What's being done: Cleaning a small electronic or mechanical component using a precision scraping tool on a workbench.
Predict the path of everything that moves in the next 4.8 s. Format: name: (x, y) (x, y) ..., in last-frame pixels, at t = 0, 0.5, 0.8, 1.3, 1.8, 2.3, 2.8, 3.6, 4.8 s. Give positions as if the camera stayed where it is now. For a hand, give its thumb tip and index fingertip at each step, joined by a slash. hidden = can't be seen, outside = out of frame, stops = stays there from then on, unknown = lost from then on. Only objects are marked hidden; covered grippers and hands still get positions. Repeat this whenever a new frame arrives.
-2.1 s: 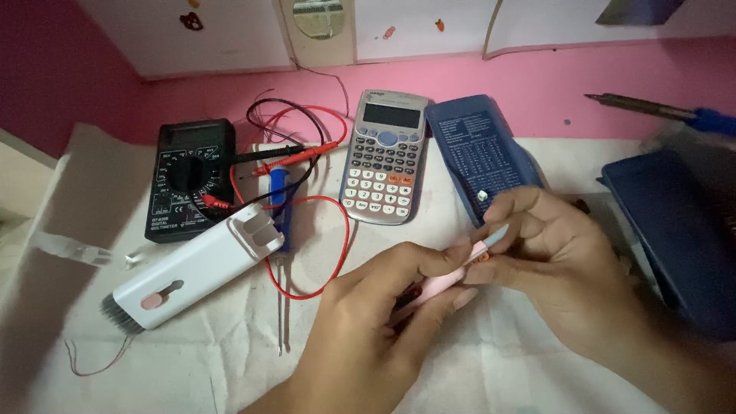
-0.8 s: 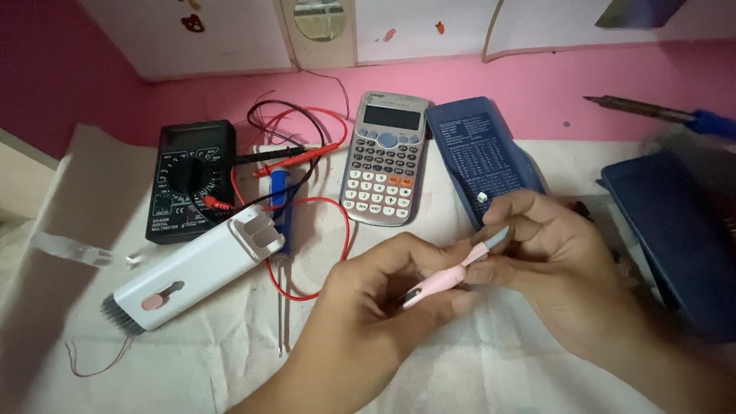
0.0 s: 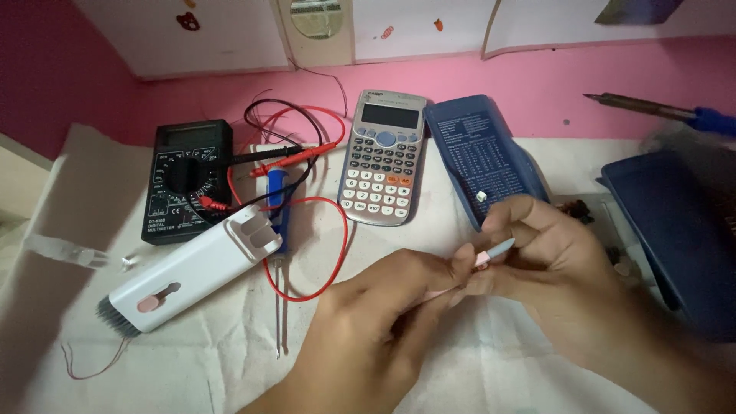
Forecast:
pink cleaning pen with gray tip: (457, 282) (479, 260) (481, 262) (480, 260) (450, 279) (449, 271) (479, 253) (425, 241) (462, 260)
small orange calculator key: (482, 267) (484, 267) (484, 270) (481, 269) (482, 259) (476, 253) (483, 256) (483, 229) (482, 253)
left hand: (463, 299)/(470, 276) (462, 295)/(476, 268) (448, 295)/(468, 279) (460, 291)/(469, 273) (468, 301)/(460, 289) (468, 298)/(458, 274) (456, 290)/(465, 276) (440, 263)/(429, 248) (469, 285)/(478, 230)
right hand: (470, 278)/(491, 237) (471, 281)/(493, 235) (473, 281)/(492, 235) (473, 281)/(491, 238) (469, 271)/(488, 230) (465, 268)/(482, 222) (472, 271)/(488, 217) (486, 247)/(478, 218) (493, 269)/(494, 242)

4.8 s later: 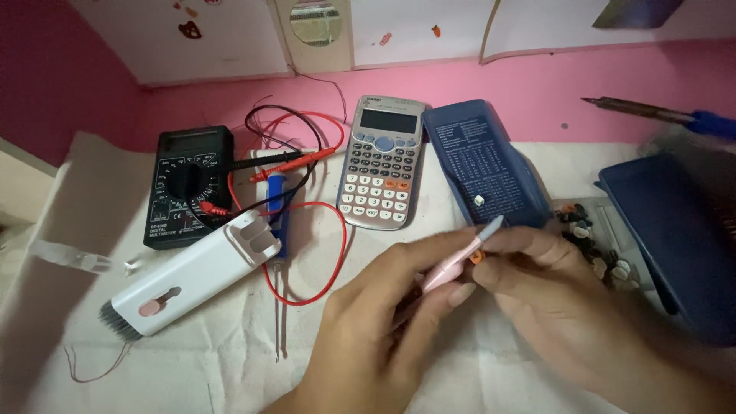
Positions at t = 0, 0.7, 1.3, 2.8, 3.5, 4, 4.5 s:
pink cleaning pen with gray tip: (453, 265) (457, 284) (456, 294) (454, 280) stops
left hand: (459, 289)/(468, 234) (466, 304)/(471, 282) (466, 310)/(467, 289) (463, 301)/(468, 251) (463, 301)/(468, 253) stops
right hand: (488, 272)/(488, 246) (488, 263)/(485, 223) (496, 273)/(497, 231) (481, 275)/(492, 263) (477, 280)/(489, 266) (474, 280)/(484, 260) (483, 275)/(490, 254)

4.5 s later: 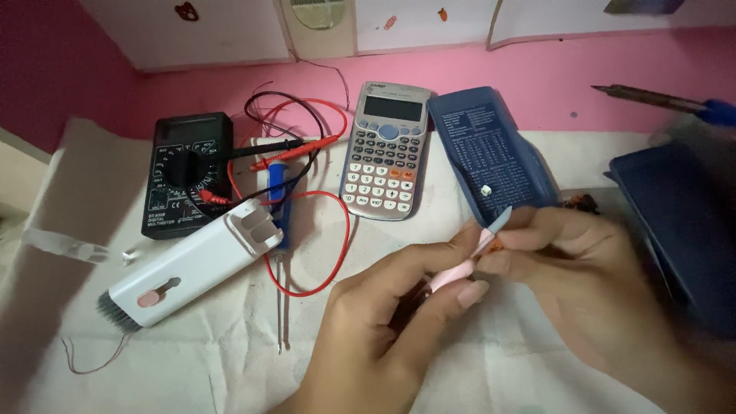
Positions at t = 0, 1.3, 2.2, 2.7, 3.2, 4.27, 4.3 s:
pink cleaning pen with gray tip: (462, 268) (447, 248) (454, 254) (457, 260) stops
left hand: (475, 290)/(482, 245) (460, 273)/(463, 229) (465, 278)/(472, 225) (470, 279)/(476, 238) (473, 281)/(479, 237) stops
right hand: (491, 265)/(498, 243) (497, 253)/(503, 229) (486, 261)/(479, 228) (490, 255)/(495, 208) stops

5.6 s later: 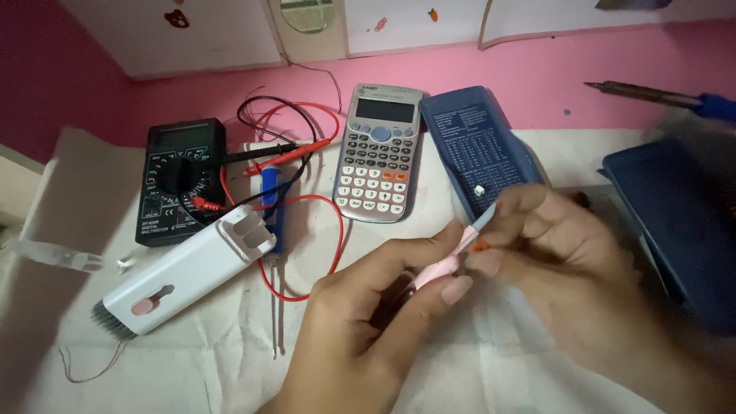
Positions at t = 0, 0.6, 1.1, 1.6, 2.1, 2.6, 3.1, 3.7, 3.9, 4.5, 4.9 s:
pink cleaning pen with gray tip: (446, 265) (448, 266) (447, 263) (459, 278) (457, 276) (461, 282) (454, 270) (456, 278) (461, 279) (446, 267) (446, 266)
left hand: (461, 287)/(467, 244) (461, 289)/(469, 239) (462, 287)/(464, 238) (475, 302)/(476, 253) (468, 298)/(473, 246) (476, 307)/(476, 258) (465, 294)/(468, 258) (473, 299)/(472, 275) (475, 306)/(473, 271) (461, 293)/(464, 246) (462, 290)/(463, 249)
right hand: (480, 256)/(491, 218) (490, 242)/(483, 224) (490, 258)/(485, 228) (493, 260)/(484, 236) (488, 259)/(476, 233) (490, 260)/(477, 238) (494, 259)/(481, 238) (495, 261)/(479, 237) (495, 259)/(476, 240) (498, 257)/(482, 236) (489, 256)/(460, 239)

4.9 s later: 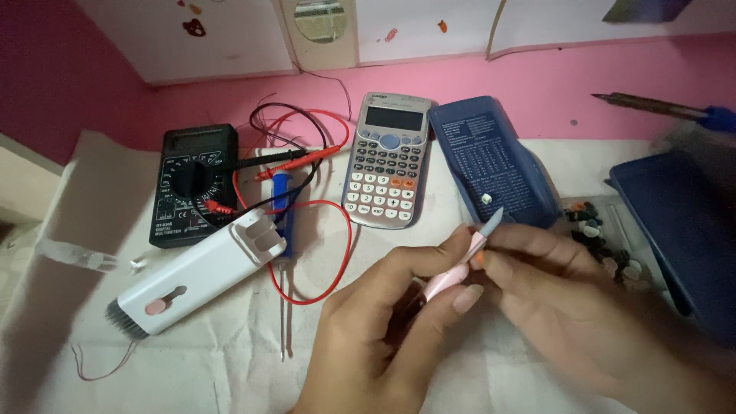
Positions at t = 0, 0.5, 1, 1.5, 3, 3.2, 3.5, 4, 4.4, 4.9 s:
pink cleaning pen with gray tip: (457, 273) (456, 273) (451, 267) (457, 268) (441, 257) (442, 258) (445, 260) (454, 270) stops
small orange calculator key: (480, 259) (481, 257) (478, 254) hidden hidden (469, 245) (474, 243) (474, 257) (483, 258) (487, 251)
left hand: (472, 297)/(473, 257) (472, 298)/(475, 253) (467, 287)/(472, 245) (473, 293)/(476, 258) (450, 275)/(461, 230) (454, 278)/(460, 236) (458, 281)/(468, 231) (464, 288)/(477, 248) (460, 297)/(478, 250) (460, 294)/(478, 246)
right hand: (497, 263)/(469, 247) (501, 264)/(493, 247) (496, 262)/(490, 241) (489, 260)/(472, 241) (466, 253)/(443, 226) (473, 263)/(463, 228) (479, 264)/(476, 229) (476, 267)/(485, 224) (478, 270)/(491, 217) (486, 266)/(488, 213)

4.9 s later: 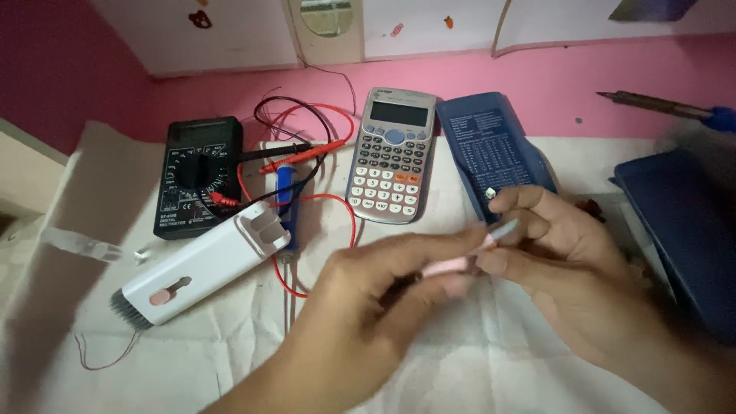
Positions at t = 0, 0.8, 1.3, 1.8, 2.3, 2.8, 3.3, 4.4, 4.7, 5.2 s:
pink cleaning pen with gray tip: (458, 263) (448, 262) (455, 270) (460, 277) (457, 274) (459, 273) (464, 282) (455, 277) (455, 267) (453, 260)
small orange calculator key: (490, 246) (482, 252) (490, 261) (491, 265) (490, 261) (495, 261) hidden (491, 262) (487, 257) (488, 250)
left hand: (466, 285)/(483, 238) (457, 280)/(481, 241) (462, 292)/(479, 240) (461, 296)/(483, 251) (460, 294)/(479, 252) (466, 294)/(484, 244) (469, 300)/(488, 249) (462, 295)/(481, 249) (459, 292)/(487, 250) (459, 285)/(478, 234)

